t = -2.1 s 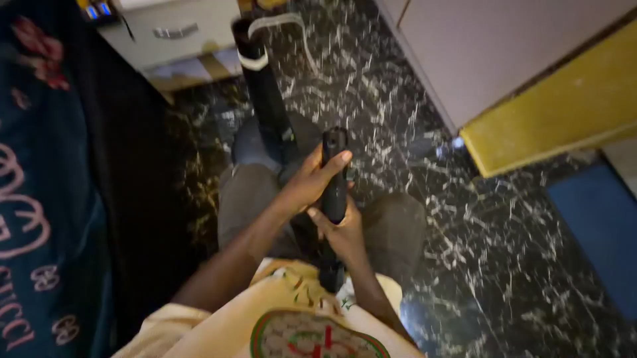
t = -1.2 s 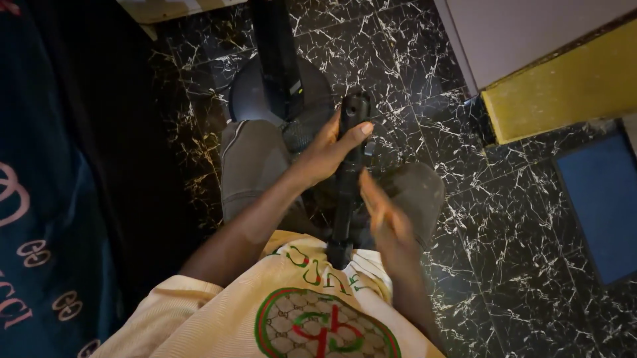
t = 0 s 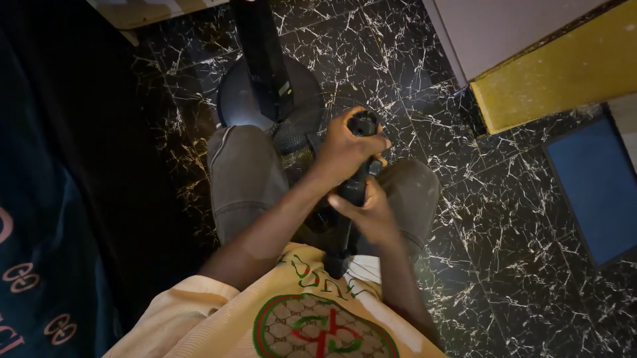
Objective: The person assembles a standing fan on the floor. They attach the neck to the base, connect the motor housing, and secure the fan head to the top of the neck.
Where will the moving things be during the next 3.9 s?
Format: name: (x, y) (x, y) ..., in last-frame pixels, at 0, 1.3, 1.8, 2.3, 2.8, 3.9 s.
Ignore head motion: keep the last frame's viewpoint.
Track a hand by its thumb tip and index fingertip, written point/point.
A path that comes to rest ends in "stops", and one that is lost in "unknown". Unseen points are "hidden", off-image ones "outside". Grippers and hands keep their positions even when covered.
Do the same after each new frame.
black fan pole with metal tip: (344, 221) (357, 224) (352, 210) (273, 172) (270, 177) (233, 180)
black fan neck bracket: (360, 154) (406, 178) (416, 123) (344, 221) (333, 228) (317, 236)
small black clamp knob: (374, 167) hidden hidden hidden hidden (319, 202)
left hand: (385, 142)/(378, 132) (393, 215)/(383, 197) (393, 165)/(375, 162) (319, 243)/(309, 155) (309, 252)/(302, 161) (290, 257)/(267, 166)
right hand: (335, 202)/(344, 181) (420, 190)/(408, 182) (450, 138)/(413, 137) (352, 163)/(334, 164) (358, 177)/(332, 189) (313, 240)/(335, 210)

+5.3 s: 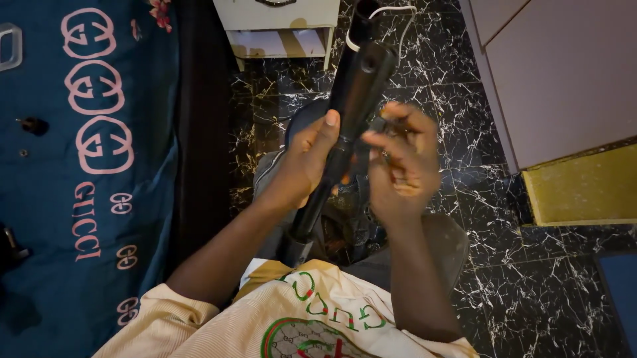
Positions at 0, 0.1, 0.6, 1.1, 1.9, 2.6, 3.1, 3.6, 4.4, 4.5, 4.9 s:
black fan pole with metal tip: (320, 191) (318, 192) (301, 190) (292, 189) (297, 185) (300, 179) (348, 186) (336, 185) (210, 212) (210, 213) (208, 205)
black fan neck bracket: (362, 92) (357, 92) (340, 86) (330, 84) (337, 83) (354, 86) (406, 107) (371, 90) outside (12, 208) (4, 211)
small black clamp knob: (378, 126) (374, 127) (354, 119) (342, 115) (352, 117) hidden hidden hidden hidden hidden (19, 191)
left hand: (330, 117)/(354, 137) (331, 117)/(351, 136) (316, 110)/(333, 123) (304, 109)/(324, 120) (314, 107)/(331, 121) (332, 108)/(334, 114) (382, 123)/(383, 136) (349, 121)/(356, 129) (170, 142)/(205, 157) (170, 140)/(205, 155) (172, 130)/(206, 146)
right hand: (377, 147)/(379, 127) (377, 140)/(388, 114) (350, 139)/(358, 119) (334, 129)/(336, 115) (359, 122)/(357, 109) (363, 116)/(357, 113) (418, 132)/(406, 122) (391, 105)/(380, 111) outside/(47, 191) outside/(66, 198) outside/(21, 164)

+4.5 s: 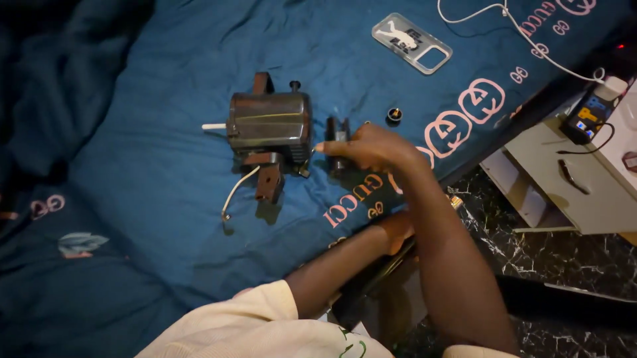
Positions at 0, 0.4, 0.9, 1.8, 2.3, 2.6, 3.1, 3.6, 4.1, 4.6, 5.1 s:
black fan pole with metal tip: (388, 264) (395, 259) (437, 260) outside outside outside outside outside outside outside outside
left hand: (434, 200)/(437, 231) (442, 195)/(444, 227) (471, 205)/(481, 238) outside outside outside outside outside outside outside outside
right hand: (322, 142)/(350, 161) (368, 118)/(360, 120) (515, 296)/(525, 261) outside outside outside outside outside outside outside outside

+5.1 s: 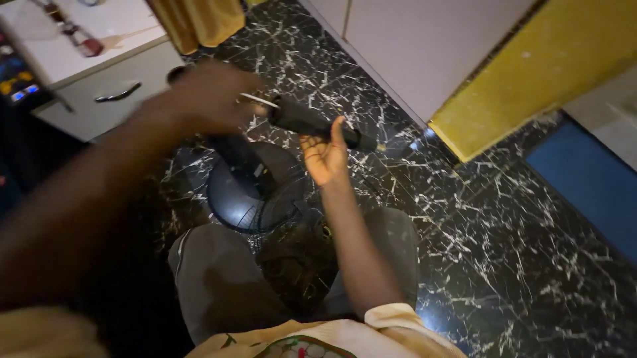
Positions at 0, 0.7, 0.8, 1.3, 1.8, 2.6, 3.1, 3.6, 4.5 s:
black fan pole with metal tip: (321, 127) (303, 113) (299, 112) (290, 97) (282, 44) (159, 6) (178, 107) (184, 111) (155, 88)
white fan power wire: (259, 100) (234, 93) (228, 92) (196, 88) hidden hidden hidden hidden hidden
left hand: (253, 112)/(256, 97) (214, 99)/(215, 105) (217, 105)/(219, 106) (184, 90)/(186, 85) (180, 81)/(172, 56) (197, 102)/(166, 48) (187, 113)/(161, 60) (193, 112)/(163, 63) (200, 108)/(166, 62)
right hand: (342, 121)/(323, 122) (318, 104)/(300, 108) (313, 102)/(298, 106) (295, 86)/(287, 89) (242, 35)/(256, 37) (132, 62)/(146, 39) (147, 124)/(146, 79) (148, 124)/(151, 78) (64, 125)/(43, 102)

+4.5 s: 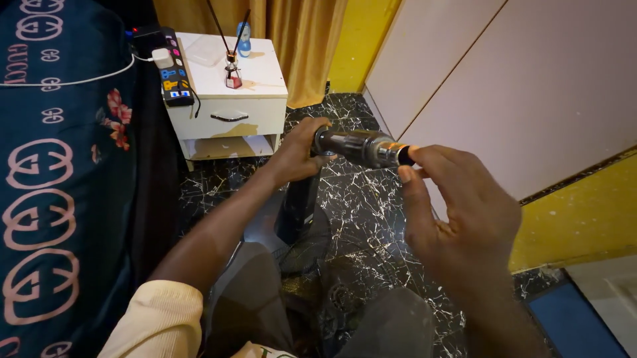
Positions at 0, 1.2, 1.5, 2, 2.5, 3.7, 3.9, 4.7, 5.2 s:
black fan pole with metal tip: (358, 146) (373, 129) (383, 133) (409, 176) (375, 162) (387, 175) (406, 160) (383, 96) (376, 91)
left hand: (333, 160)/(330, 124) (336, 153)/(330, 120) (339, 155)/(333, 123) (337, 168)/(348, 134) (317, 139)/(321, 135) (335, 137)/(337, 133) (332, 127)/(331, 126) (335, 141)/(335, 112) (334, 140)/(331, 113)
right hand: (405, 167)/(415, 156) (413, 146)/(431, 132) (421, 157)/(437, 136) (473, 205)/(467, 197) (442, 197)/(434, 198) (443, 217)/(442, 215) (476, 189)/(484, 191) (467, 73)/(470, 78) (477, 68)/(474, 48)

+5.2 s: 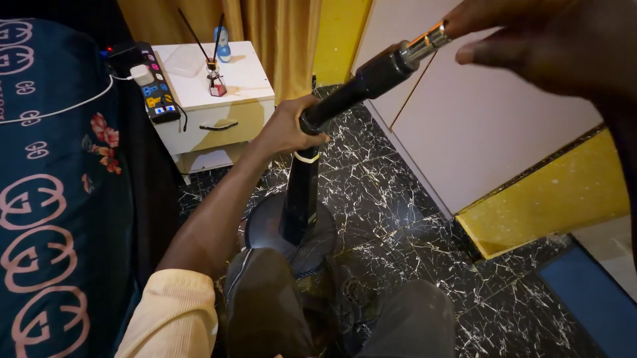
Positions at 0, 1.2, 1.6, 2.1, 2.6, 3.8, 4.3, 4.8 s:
black fan pole with metal tip: (363, 86) (382, 102) (385, 106) (382, 103) (389, 119) (379, 174) (375, 185) (379, 188)
left hand: (327, 139)/(320, 113) (329, 149)/(335, 119) (331, 148)/(339, 117) (325, 144)/(332, 113) (330, 144)/(335, 118) (340, 154)/(350, 140) (342, 158)/(357, 147) (353, 181)/(370, 146)
right hand: (464, 51)/(459, 30) (470, 84)/(471, 73) (468, 103)/(466, 99) (463, 96)/(460, 92) (471, 124)/(460, 124) (427, 217)/(417, 207) (411, 227)/(409, 221) (428, 228)/(422, 229)

